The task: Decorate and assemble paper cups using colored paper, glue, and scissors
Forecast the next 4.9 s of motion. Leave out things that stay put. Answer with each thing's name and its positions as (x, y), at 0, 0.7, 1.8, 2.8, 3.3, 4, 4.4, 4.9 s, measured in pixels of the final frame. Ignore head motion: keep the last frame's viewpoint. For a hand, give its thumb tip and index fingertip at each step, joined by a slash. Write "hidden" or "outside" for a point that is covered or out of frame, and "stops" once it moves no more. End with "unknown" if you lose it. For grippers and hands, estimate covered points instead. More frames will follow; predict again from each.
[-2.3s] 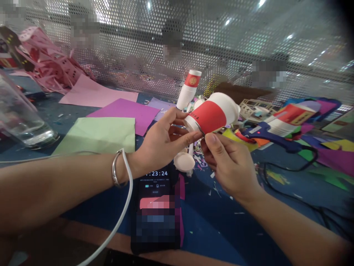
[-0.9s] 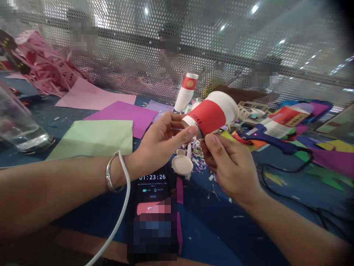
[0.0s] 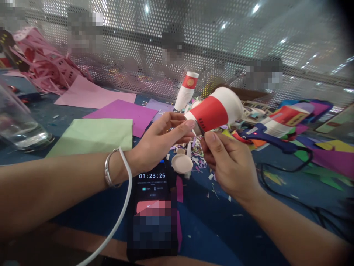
red and white paper cup: (216, 112) (214, 114) (211, 114) (204, 116) (210, 114) (209, 115) stops
left hand: (194, 121)/(187, 121) (201, 125)/(187, 121) (197, 132)/(183, 123) (197, 135)/(186, 127) (195, 124)/(189, 120) (197, 133)/(188, 122) (197, 132)/(186, 120) (198, 137)/(189, 121)

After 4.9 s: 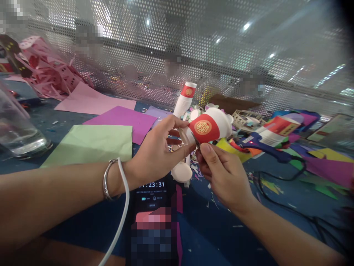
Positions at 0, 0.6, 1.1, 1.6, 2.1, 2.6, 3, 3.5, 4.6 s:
red and white paper cup: (207, 127) (207, 126) (205, 125) (206, 124) (205, 125) (204, 126) (204, 126) (204, 125) (199, 143)
left hand: (197, 147)/(189, 130) (198, 141)/(186, 129) (198, 144)/(184, 127) (201, 142)/(186, 129) (197, 141)/(184, 130) (196, 144)/(185, 132) (196, 144)/(183, 131) (198, 144)/(183, 129) (173, 155)/(174, 149)
right hand: (202, 146)/(203, 166) (203, 146)/(205, 166) (202, 144)/(204, 164) (205, 145)/(207, 166) (203, 145)/(205, 165) (202, 146)/(205, 166) (202, 146)/(203, 165) (202, 146)/(205, 165) (213, 138)/(215, 146)

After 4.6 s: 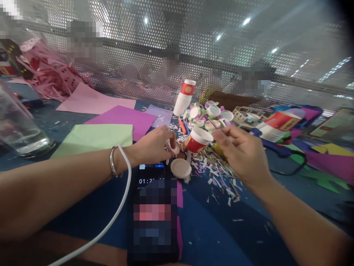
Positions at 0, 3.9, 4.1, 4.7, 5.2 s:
red and white paper cup: (199, 140) (280, 125) stops
small dark thread snips: hidden hidden (202, 164) (221, 165) (216, 161)
white paper cup base: (181, 168) (181, 168) (181, 168) (202, 166) (204, 170)
left hand: (173, 152)/(173, 146) (167, 143)/(167, 141) (166, 143)/(161, 143) (167, 140)/(162, 142) (170, 143)/(176, 141)

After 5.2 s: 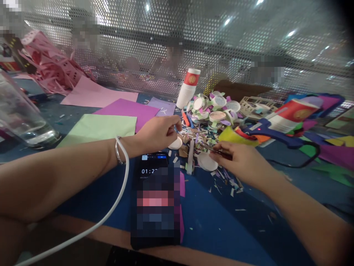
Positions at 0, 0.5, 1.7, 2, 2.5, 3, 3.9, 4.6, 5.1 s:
small dark thread snips: (220, 152) (223, 140) (207, 143) (206, 144) (206, 146) (212, 144) (210, 145) (219, 148) (222, 142)
white paper cup base: (207, 161) (206, 147) (192, 134) (192, 135) (193, 135) (195, 137) (197, 139) (194, 155) (194, 156)
left hand: (172, 134)/(179, 132) (200, 139)/(201, 132) (193, 146)/(200, 126) (193, 146)/(203, 127) (198, 147)/(204, 126) (197, 149)/(206, 130) (196, 149)/(212, 130) (203, 154)/(192, 161) (207, 156)/(196, 162)
right hand: (210, 153)/(214, 155) (211, 139)/(213, 142) (204, 145)/(209, 158) (204, 148)/(210, 162) (205, 149)/(215, 165) (213, 146)/(221, 163) (216, 146)/(224, 164) (207, 151)/(209, 153) (206, 147)/(206, 152)

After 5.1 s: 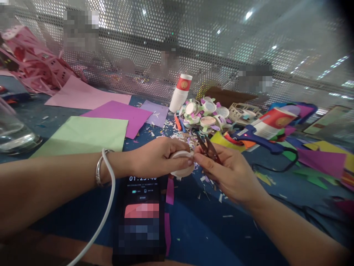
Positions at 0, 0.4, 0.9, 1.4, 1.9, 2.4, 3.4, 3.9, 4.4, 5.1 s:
small dark thread snips: (209, 149) (211, 142) (201, 151) (204, 156) (209, 160) (211, 159) (213, 148) (209, 151) (211, 150) (211, 155)
white paper cup base: (182, 163) (186, 157) (186, 152) (186, 154) (186, 156) (186, 156) (186, 151) (186, 152) (188, 155) (191, 170)
left hand: (194, 164)/(184, 169) (196, 157)/(188, 163) (195, 154)/(196, 160) (195, 158)/(195, 165) (195, 161)/(194, 166) (195, 159)/(192, 167) (192, 155)/(189, 154) (193, 161)/(190, 144) (196, 159)/(192, 147) (202, 152)/(202, 163)
right hand: (193, 155)/(194, 159) (207, 148)/(201, 151) (197, 158)/(199, 155) (197, 162)/(200, 160) (199, 164)/(201, 163) (201, 163)/(203, 164) (208, 149)/(206, 155) (197, 156)/(197, 157) (198, 152)/(196, 152) (194, 158)/(199, 158)

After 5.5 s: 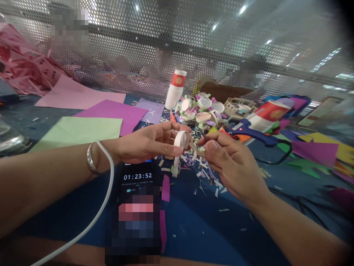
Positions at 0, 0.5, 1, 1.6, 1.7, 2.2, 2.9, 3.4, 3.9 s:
small dark thread snips: (204, 140) (194, 150) (191, 150) (192, 151) (191, 151) (196, 148) (193, 147) (197, 149) (205, 152)
white paper cup base: (182, 141) (179, 137) (180, 138) (179, 139) (179, 138) (179, 141) (179, 142) (180, 142) (183, 161)
left hand: (184, 154)/(191, 133) (180, 151)/(184, 126) (181, 152)/(186, 128) (180, 152)/(187, 130) (181, 152)/(186, 129) (179, 153)/(190, 134) (176, 152)/(195, 135) (179, 154)/(193, 133) (192, 155)/(193, 165)
right hand: (206, 142)/(200, 146) (189, 152)/(191, 159) (189, 154)/(192, 161) (189, 156)/(194, 165) (189, 155)/(195, 165) (196, 149)/(199, 162) (196, 150)/(198, 162) (199, 148)/(200, 161) (190, 156)/(195, 153)

